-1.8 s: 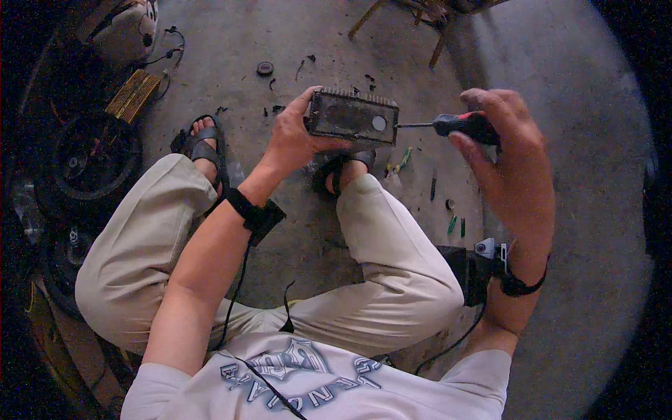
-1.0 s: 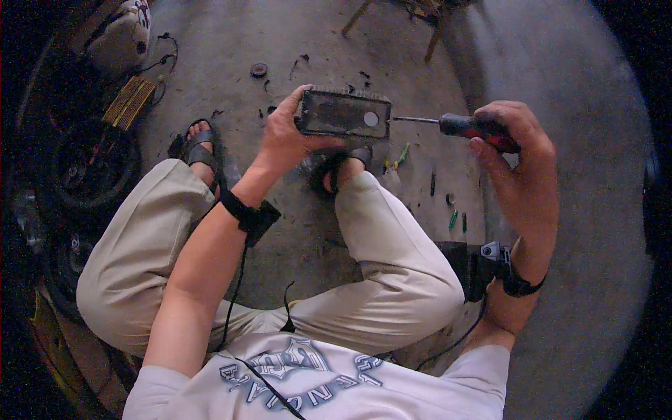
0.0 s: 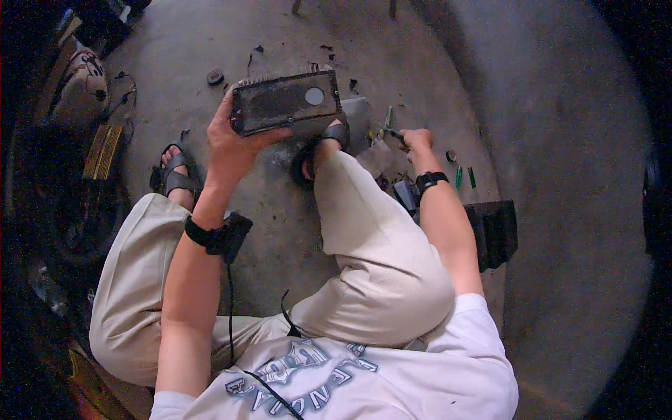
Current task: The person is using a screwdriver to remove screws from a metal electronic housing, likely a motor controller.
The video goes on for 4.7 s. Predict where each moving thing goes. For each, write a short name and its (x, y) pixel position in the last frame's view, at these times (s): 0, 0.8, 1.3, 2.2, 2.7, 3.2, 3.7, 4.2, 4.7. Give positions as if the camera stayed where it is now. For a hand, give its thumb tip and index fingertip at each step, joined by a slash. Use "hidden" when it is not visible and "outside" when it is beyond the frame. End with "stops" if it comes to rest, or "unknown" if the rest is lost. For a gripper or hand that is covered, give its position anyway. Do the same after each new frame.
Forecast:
finned metal motor controller: (287, 102) (297, 99) (307, 104) (308, 107) (315, 106) (320, 115) (323, 116) (319, 114) (314, 112)
red and black screwdriver: (399, 136) (383, 166) stops
left hand: (287, 132)/(253, 87) (294, 127)/(257, 79) (304, 133)/(267, 82) (306, 136)/(266, 84) (312, 135)/(271, 80) (316, 145)/(277, 91) (320, 143)/(281, 90) (318, 141)/(282, 86) (315, 139)/(279, 88)
right hand: (399, 132)/(405, 137) (392, 94)/(394, 93) (358, 111)/(363, 97) (363, 110)/(358, 98) (364, 103)/(371, 98) (365, 118)/(375, 116) (376, 113)/(385, 113) (428, 82)/(420, 85) (340, 136)/(340, 125)

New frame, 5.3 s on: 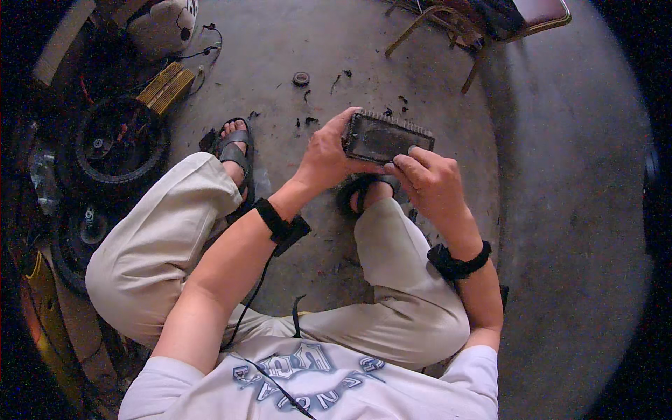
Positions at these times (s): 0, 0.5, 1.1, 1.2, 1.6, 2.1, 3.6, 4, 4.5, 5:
finned metal motor controller: (386, 140) (388, 140) (388, 141) (388, 141) (388, 141) (389, 142) (382, 127) (371, 132) (375, 127) (371, 138)
left hand: (383, 167)/(358, 110) (381, 168)/(359, 110) (381, 170)/(358, 109) (381, 171)/(359, 110) (381, 170)/(359, 110) (381, 170)/(360, 112) (368, 156)/(355, 109) (363, 152)/(358, 114) (365, 149)/(357, 111) (372, 161)/(357, 111)
right hand: (392, 166)/(402, 168) (394, 168)/(398, 164) (398, 172)/(395, 160) (398, 173)/(395, 161) (396, 172)/(394, 161) (394, 171)/(396, 164) (356, 145)/(364, 144) (357, 143)/(362, 144) (356, 143)/(361, 140) (371, 132)/(374, 133)

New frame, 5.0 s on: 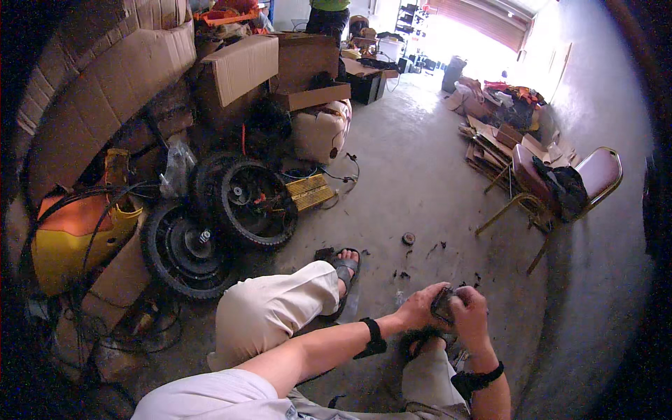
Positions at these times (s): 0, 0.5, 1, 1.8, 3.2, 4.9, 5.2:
finned metal motor controller: (449, 304) (454, 313) (448, 307) (441, 307) (458, 317) (452, 315) (452, 315)
right hand: (454, 299)/(456, 300) (507, 293)/(504, 299) (457, 292)/(457, 288) (448, 295)/(448, 289) (528, 295)/(526, 298) (482, 313)/(479, 321) (482, 314)/(480, 323)

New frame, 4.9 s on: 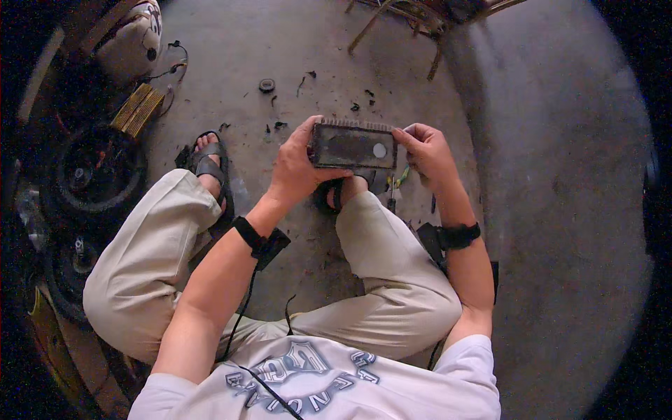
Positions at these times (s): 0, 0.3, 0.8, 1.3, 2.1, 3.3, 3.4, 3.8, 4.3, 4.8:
finned metal motor controller: (354, 145) (354, 145) (354, 148) (355, 152) (335, 144) (364, 147) (367, 149) (368, 150) (370, 151) (372, 160)
left hand: (347, 169)/(318, 115) (349, 170)/(320, 115) (350, 174)/(320, 115) (348, 174)/(319, 121) (331, 165)/(306, 123) (325, 147)/(326, 128) (328, 155)/(331, 135) (328, 154)/(338, 132) (329, 150)/(337, 134) (331, 150)/(335, 144)
right hand: (395, 130)/(397, 140) (395, 131)/(398, 142) (393, 134)/(398, 149) (394, 137)/(400, 152) (372, 127)/(371, 128) (396, 126)/(387, 125) (399, 127)/(391, 123) (404, 128)/(395, 126) (407, 129)/(398, 128) (411, 137)/(402, 135)

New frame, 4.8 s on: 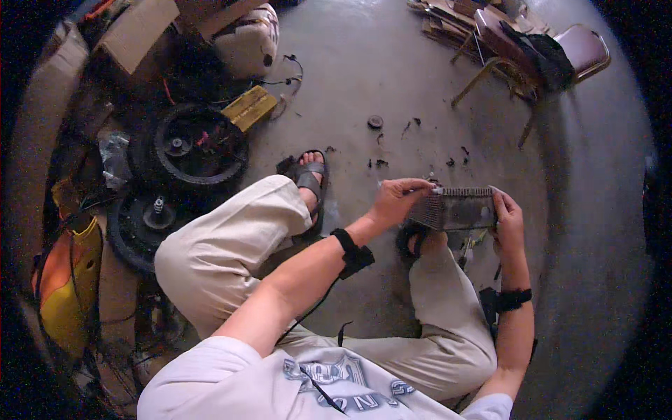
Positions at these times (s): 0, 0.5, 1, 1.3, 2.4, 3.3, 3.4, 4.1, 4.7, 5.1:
finned metal motor controller: (458, 209) (439, 216) (438, 220) (438, 219) (443, 213) (443, 215) (443, 215) (448, 213) (446, 213) (444, 217)
left hand: (426, 192)/(430, 187) (381, 176)/(382, 175) (391, 170)/(385, 160) (401, 212)/(400, 188) (435, 246)/(432, 195) (434, 257)/(432, 207) (434, 257)/(432, 206) (440, 258)/(438, 206) (440, 254)/(437, 201) (435, 250)/(434, 197)
right hand: (495, 193)/(487, 191) (480, 204)/(472, 198) (476, 211)/(469, 203) (475, 206)/(468, 200) (489, 184)/(483, 189) (464, 158)/(464, 167) (467, 153)/(466, 161) (489, 142)/(481, 142) (465, 248)/(472, 190) (463, 250)/(471, 190)

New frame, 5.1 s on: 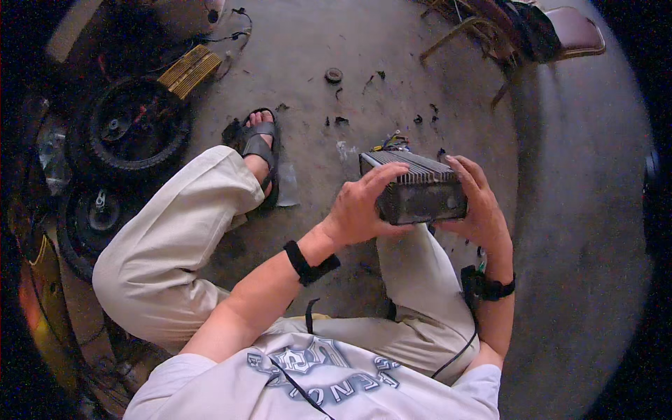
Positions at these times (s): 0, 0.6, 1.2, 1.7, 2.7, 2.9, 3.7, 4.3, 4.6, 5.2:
finned metal motor controller: (417, 188) (415, 168) (393, 136) (371, 137) (332, 164) (345, 176) (342, 185) (339, 192) (343, 183) (353, 163)
left hand: (407, 225)/(406, 166) (391, 197)/(388, 134) (370, 155)/(346, 121) (352, 152)/(328, 132) (312, 161)/(293, 158) (305, 166)/(288, 160) (298, 193)/(298, 194) (292, 207)/(290, 217) (297, 199)/(292, 209) (306, 176)/(299, 183)
right hand: (439, 223)/(449, 157) (425, 198)/(442, 145) (405, 165)/(432, 118) (375, 166)/(415, 129) (329, 192)/(355, 161) (321, 204)/(343, 176) (368, 190)/(367, 199) (358, 179)/(362, 190) (362, 174)/(365, 186) (368, 158)/(367, 169)

